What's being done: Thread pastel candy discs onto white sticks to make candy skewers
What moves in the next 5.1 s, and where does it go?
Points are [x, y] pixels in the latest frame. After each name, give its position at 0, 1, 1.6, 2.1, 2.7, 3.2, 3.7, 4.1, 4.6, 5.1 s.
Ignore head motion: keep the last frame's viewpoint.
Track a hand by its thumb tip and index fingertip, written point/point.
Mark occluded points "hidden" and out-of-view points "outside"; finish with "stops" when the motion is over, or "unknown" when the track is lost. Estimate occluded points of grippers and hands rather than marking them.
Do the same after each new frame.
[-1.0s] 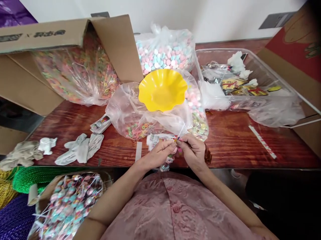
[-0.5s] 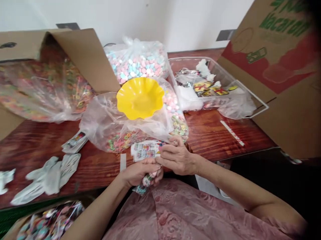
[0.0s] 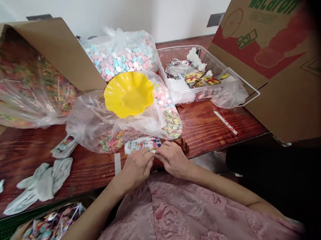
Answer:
wrapped candy skewer: [152, 154] [138, 162] [140, 162] [141, 163] [141, 165] [156, 156] [150, 162] [140, 165] [139, 163] [136, 166]
gold twist tie: hidden hidden hidden hidden [187, 133] [174, 142] [160, 153] [149, 155] [137, 150] [135, 151]
left hand: [152, 158]/[154, 163] [143, 155]/[143, 160] [145, 157]/[145, 161] [145, 155]/[146, 158] [146, 159]/[147, 161] [162, 147]/[164, 145] [153, 151]/[156, 152] [143, 151]/[145, 153] [143, 151]/[143, 158] [140, 153]/[141, 159]
right hand: [157, 155]/[156, 156] [173, 141]/[170, 143] [184, 134]/[183, 137] [191, 131]/[188, 133] [185, 129]/[187, 134] unknown

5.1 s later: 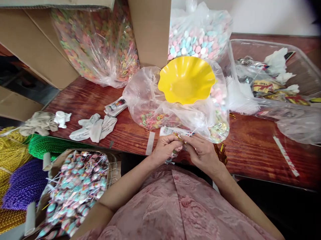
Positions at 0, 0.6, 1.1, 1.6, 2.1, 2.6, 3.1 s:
wrapped candy skewer: [176, 151] [188, 152] [174, 169] [175, 170] [188, 130] [181, 133] [123, 158]
gold twist tie: [179, 137] [190, 145] [189, 163] hidden hidden hidden [125, 161]
left hand: [185, 142]/[181, 148] [196, 152]/[190, 157] [189, 179]/[187, 173] [181, 177]/[177, 172] [187, 146]/[185, 146] [183, 139]/[185, 139] [119, 165]/[123, 161]
right hand: [187, 143]/[178, 138] [193, 152]/[195, 156] [197, 179]/[186, 179] [188, 174]/[188, 175] [193, 132]/[195, 140] [184, 133]/[185, 139] [163, 156]/[160, 150]

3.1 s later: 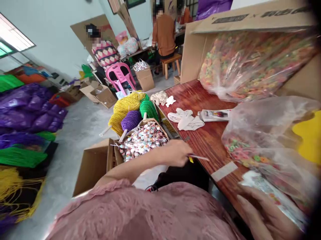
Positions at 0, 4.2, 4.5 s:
yellow scalloped bowl: [308, 137] [199, 83] [210, 80]
left hand: [185, 158]/[187, 158] [197, 109]/[188, 103] [218, 101]/[206, 93]

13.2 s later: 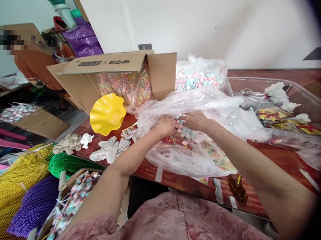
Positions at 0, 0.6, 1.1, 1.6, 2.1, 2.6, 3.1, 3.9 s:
translucent plastic bag over candy tray: [193, 133] [191, 135] [192, 137] [183, 136] [185, 138] [190, 140] [185, 142] [183, 137]
left hand: [173, 129]/[175, 125] [160, 135]/[164, 129] [178, 146]/[179, 147] [185, 138]/[187, 136] [169, 117]/[175, 105] [156, 97]/[158, 94] [152, 107]/[151, 101] [159, 121]/[157, 113]

